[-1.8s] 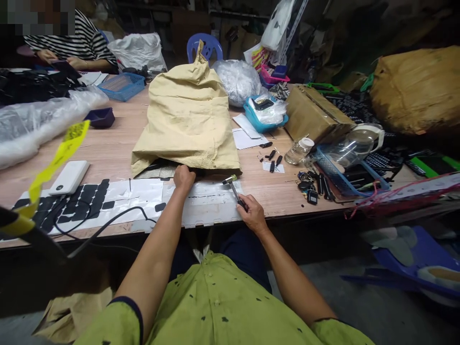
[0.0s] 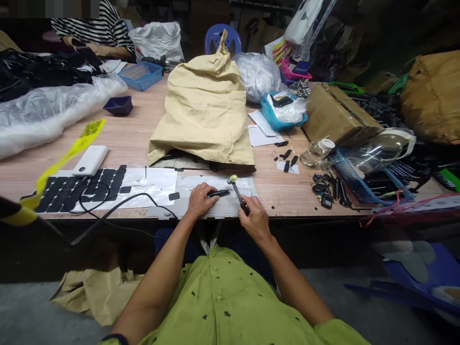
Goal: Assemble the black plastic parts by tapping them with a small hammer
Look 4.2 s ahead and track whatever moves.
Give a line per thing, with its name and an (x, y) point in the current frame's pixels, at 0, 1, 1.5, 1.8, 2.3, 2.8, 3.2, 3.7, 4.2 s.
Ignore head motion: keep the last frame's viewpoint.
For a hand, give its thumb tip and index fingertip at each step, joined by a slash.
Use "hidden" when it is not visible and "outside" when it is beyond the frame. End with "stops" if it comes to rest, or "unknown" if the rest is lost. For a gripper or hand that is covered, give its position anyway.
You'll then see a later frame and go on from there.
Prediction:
small hammer with yellow tip: (239, 194) (247, 190) (247, 189) (247, 189) (247, 189) (247, 190) (247, 190) (246, 189) (233, 200)
left hand: (215, 196)/(217, 192) (219, 229)/(215, 229) unknown
right hand: (241, 208)/(236, 195) (247, 201)/(243, 193) (248, 201)/(245, 192) (248, 201)/(245, 192) (248, 201)/(245, 191) (248, 201)/(245, 192) (247, 201)/(244, 192) (247, 202)/(244, 193) (234, 212)/(230, 201)

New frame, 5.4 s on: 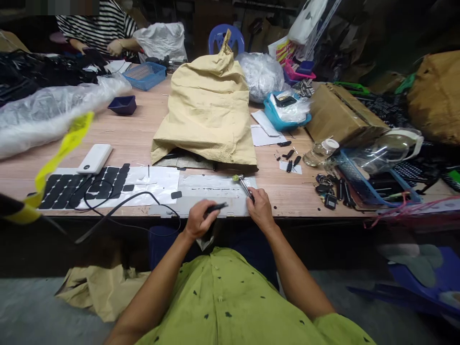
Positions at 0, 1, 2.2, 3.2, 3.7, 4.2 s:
small hammer with yellow tip: (244, 188) (242, 189) (232, 200) (246, 188) stops
black plastic part: hidden hidden (216, 193) (215, 219) hidden hidden
left hand: (216, 211)/(217, 208) (214, 166)/(210, 166) (216, 195)/(218, 191) (210, 221)/(213, 216) (211, 228)/(209, 227) (230, 239)/(231, 236)
right hand: (248, 197)/(243, 189) (246, 196)/(241, 188) (235, 207)/(228, 200) (250, 195)/(247, 187) stops

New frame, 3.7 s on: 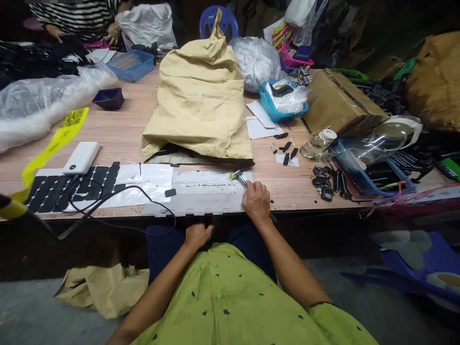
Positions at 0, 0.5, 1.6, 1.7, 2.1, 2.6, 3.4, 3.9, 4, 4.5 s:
small hammer with yellow tip: (243, 183) (241, 183) (241, 183) (241, 184) (240, 186) (227, 196) (243, 183) stops
black plastic part: hidden hidden (191, 168) (206, 180) (213, 186) (211, 187) (214, 187) (205, 229) hidden hidden
left hand: (210, 224)/(207, 223) (228, 234)/(229, 231) (195, 169)/(193, 166) (204, 183)/(204, 178) (211, 190)/(212, 185) (212, 189)/(214, 185) (212, 188)/(214, 184) (208, 231)/(208, 229) (206, 228)/(206, 226) (220, 208)/(219, 212)
right hand: (247, 190)/(244, 183) (247, 190)/(245, 182) (246, 191)/(243, 184) (246, 191)/(244, 183) (243, 194)/(237, 186) (232, 202)/(224, 195) (249, 190)/(245, 183) (245, 189)/(243, 184) stops

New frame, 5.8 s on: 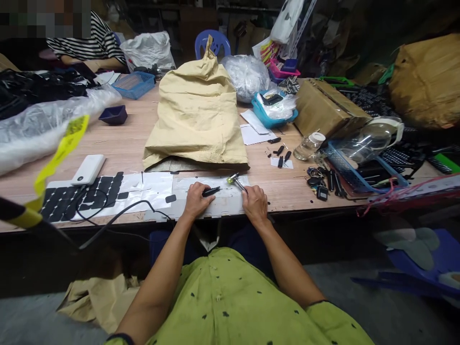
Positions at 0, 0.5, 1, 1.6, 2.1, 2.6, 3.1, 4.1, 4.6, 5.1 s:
small hammer with yellow tip: (241, 187) (228, 197) (221, 199) (241, 187) (239, 189) (239, 189) (237, 190) (236, 189) (237, 188) (230, 196)
black plastic part: (211, 192) (213, 194) (212, 193) (214, 193) (205, 240) hidden hidden hidden hidden hidden
left hand: (211, 196)/(211, 190) (212, 196)/(213, 192) (212, 197)/(212, 188) (214, 196)/(214, 191) (208, 239)/(207, 240) (226, 218)/(226, 217) (214, 123)/(214, 125) (215, 173)/(213, 168) (208, 196)/(207, 192) (210, 196)/(210, 193)
right hand: (244, 192)/(242, 190) (231, 203)/(224, 199) (225, 205)/(218, 200) (245, 193)/(243, 189) (243, 193)/(241, 189) (243, 193)/(241, 190) (241, 194)/(239, 191) (240, 195)/(238, 191) (241, 193)/(240, 190) (233, 201)/(226, 193)

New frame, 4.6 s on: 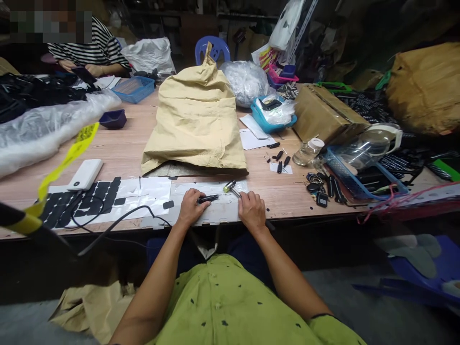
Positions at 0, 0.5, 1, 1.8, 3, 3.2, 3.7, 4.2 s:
small hammer with yellow tip: (236, 194) (229, 202) (222, 204) (238, 192) (238, 193) (235, 192) (236, 192) (242, 193)
left hand: (207, 201)/(206, 197) (209, 202)/(209, 198) (210, 201)/(210, 199) (209, 197)/(209, 202) (203, 182)/(206, 178) unknown
right hand: (241, 198)/(239, 195) (233, 207)/(225, 199) (225, 210)/(216, 199) (243, 196)/(240, 190) (241, 197)/(239, 191) (240, 198)/(238, 191) (239, 197)/(237, 192) (244, 199)/(239, 196)

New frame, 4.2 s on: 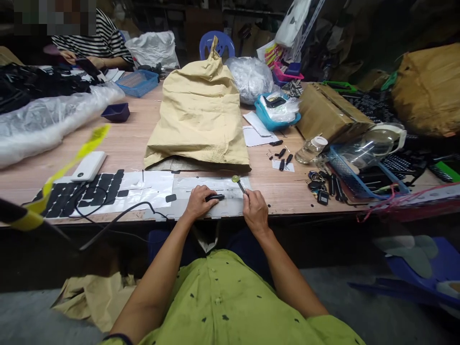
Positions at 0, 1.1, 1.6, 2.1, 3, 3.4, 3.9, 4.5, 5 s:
small hammer with yellow tip: (243, 190) (233, 200) (240, 190) (239, 190) (240, 191) (239, 192) (238, 191) (238, 195) (230, 202)
black plastic part: (215, 197) (217, 198) (212, 194) (214, 233) hidden hidden hidden hidden hidden
left hand: (216, 200)/(216, 196) (217, 200)/(218, 196) (210, 189)/(210, 201) (214, 231)/(215, 234) (187, 166)/(186, 164) (179, 160)/(176, 158) (209, 198)/(209, 194) (210, 199)/(211, 195) (212, 198)/(213, 195)
right hand: (245, 196)/(240, 192) (237, 204)/(230, 197) (244, 196)/(242, 190) (243, 195)/(241, 190) (245, 196)/(242, 191) (244, 197)/(241, 192) (242, 196)/(240, 191) (240, 199)/(235, 196) (232, 205)/(226, 202)

